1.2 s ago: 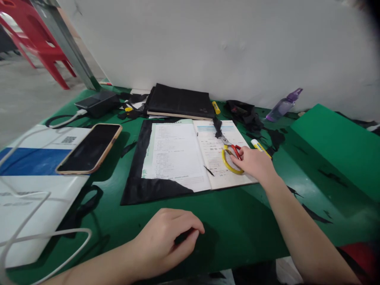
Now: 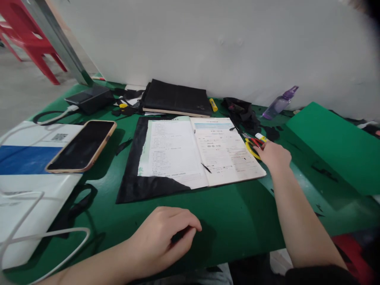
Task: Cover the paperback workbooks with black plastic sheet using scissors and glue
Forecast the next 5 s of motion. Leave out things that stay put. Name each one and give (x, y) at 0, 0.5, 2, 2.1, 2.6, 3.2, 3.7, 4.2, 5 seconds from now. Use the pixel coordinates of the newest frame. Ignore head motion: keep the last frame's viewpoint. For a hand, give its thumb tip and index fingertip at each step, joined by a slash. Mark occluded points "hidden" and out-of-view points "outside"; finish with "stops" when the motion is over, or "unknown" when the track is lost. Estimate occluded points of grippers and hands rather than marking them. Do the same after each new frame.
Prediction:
left hand: (191, 229)/(200, 233) (192, 227)/(200, 232) (193, 232)/(202, 236) (194, 233)/(202, 238) (193, 231)/(201, 235) (191, 231)/(196, 236) (194, 232)/(198, 239) (193, 232)/(197, 237) (194, 248)/(193, 257)
right hand: (254, 147)/(262, 150) (220, 157)/(218, 150) (216, 177)/(215, 179) (217, 187)/(218, 190) (219, 153)/(213, 154) (199, 140)/(199, 129) (221, 134)/(222, 127) (200, 156)/(195, 146) (251, 146)/(247, 143)

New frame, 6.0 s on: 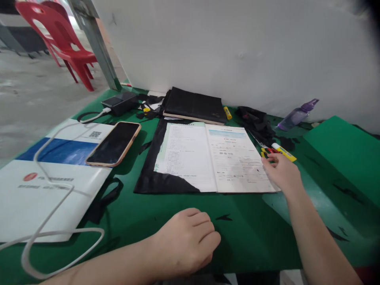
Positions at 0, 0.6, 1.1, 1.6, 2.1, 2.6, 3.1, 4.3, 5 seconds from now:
workbook with partly attached black plastic cover: (203, 159) (204, 159) (207, 159) (207, 160) (197, 163) (200, 162) (196, 163) hidden (176, 157)
left hand: (213, 241)/(213, 245) (210, 218)/(211, 194) (209, 217)/(211, 196) (210, 220)/(212, 202) (215, 266)/(202, 264) (214, 269)/(200, 265) (213, 269)/(200, 270) (192, 198)/(201, 190) (198, 203)/(199, 181)
right hand: (262, 159)/(266, 158) (267, 155)/(265, 155) (272, 154)/(262, 153) (236, 127)/(234, 131) (158, 152)/(160, 154) (138, 170)/(147, 154) (219, 153)/(218, 144) unknown

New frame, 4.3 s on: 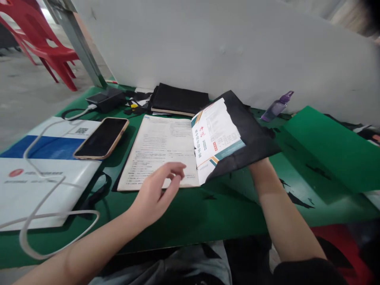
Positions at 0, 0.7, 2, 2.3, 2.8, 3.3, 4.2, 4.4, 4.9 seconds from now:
left hand: (177, 177)/(185, 171) (184, 183)/(185, 166) (178, 177)/(175, 178) (179, 176)/(174, 176) (178, 178)/(174, 175) (172, 184)/(168, 183) (188, 177)/(194, 167) (188, 174)/(200, 163) (186, 169)/(197, 160)

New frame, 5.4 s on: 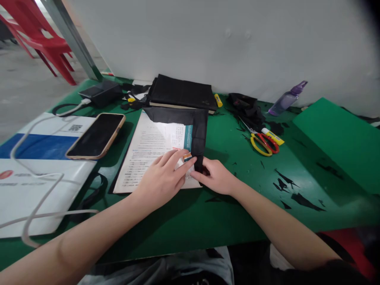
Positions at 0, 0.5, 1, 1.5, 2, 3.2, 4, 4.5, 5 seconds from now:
workbook with partly attached black plastic cover: (164, 149) (160, 149) (158, 149) (155, 149) (154, 150) (152, 149) (148, 149) (156, 151) (153, 149)
left hand: (183, 171)/(195, 160) (179, 166)/(187, 155) (167, 146)/(169, 135) (165, 144)/(168, 138) (157, 140)/(158, 134) (150, 140)/(154, 123) (156, 142)/(157, 133) (170, 148)/(152, 115) (157, 152)/(145, 149)
right hand: (191, 174)/(194, 170) (190, 163)/(188, 162) (187, 166)/(189, 169) (183, 168)/(188, 169) (183, 171)/(187, 172) (181, 174)/(183, 170) unknown

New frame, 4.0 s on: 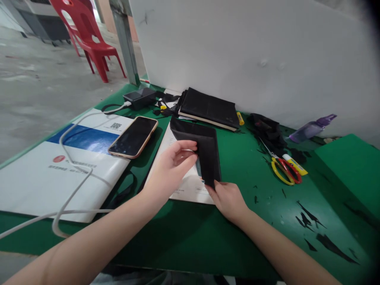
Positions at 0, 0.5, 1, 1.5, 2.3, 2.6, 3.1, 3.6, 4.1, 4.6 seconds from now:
workbook with partly attached black plastic cover: (187, 161) (190, 162) (194, 162) (192, 162) (195, 164) (193, 163) (194, 162) (197, 163) (194, 162) (194, 162)
left hand: (196, 156)/(197, 147) (209, 163)/(202, 132) (201, 167)/(191, 162) (198, 170)/(186, 167) (203, 168)/(219, 151) (223, 197)/(225, 208) (215, 197)/(211, 205) (219, 197)/(215, 196) (219, 199)/(214, 196) (209, 189)/(204, 195)

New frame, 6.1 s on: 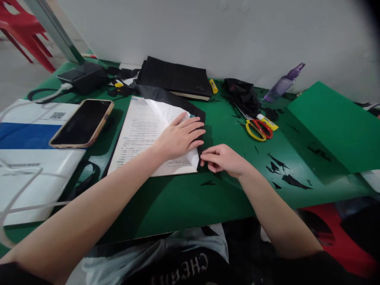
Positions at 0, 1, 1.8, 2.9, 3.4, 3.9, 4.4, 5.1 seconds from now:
red and yellow scissors: (254, 126) (254, 126) (251, 123) (252, 125) (246, 128) (252, 117) (243, 117) (240, 159)
left hand: (203, 141)/(206, 132) (197, 143)/(204, 135) (194, 143)/(202, 145) (186, 129)/(199, 132) (185, 127)/(193, 128) (185, 127)/(191, 128) (185, 128)/(193, 122) (189, 140)/(190, 133)
right hand: (199, 155)/(202, 165) (194, 157)/(199, 163) (253, 125)/(255, 121) (255, 129)/(261, 120) (246, 132)/(253, 129) (252, 124)/(256, 124) (237, 122)/(239, 122) unknown

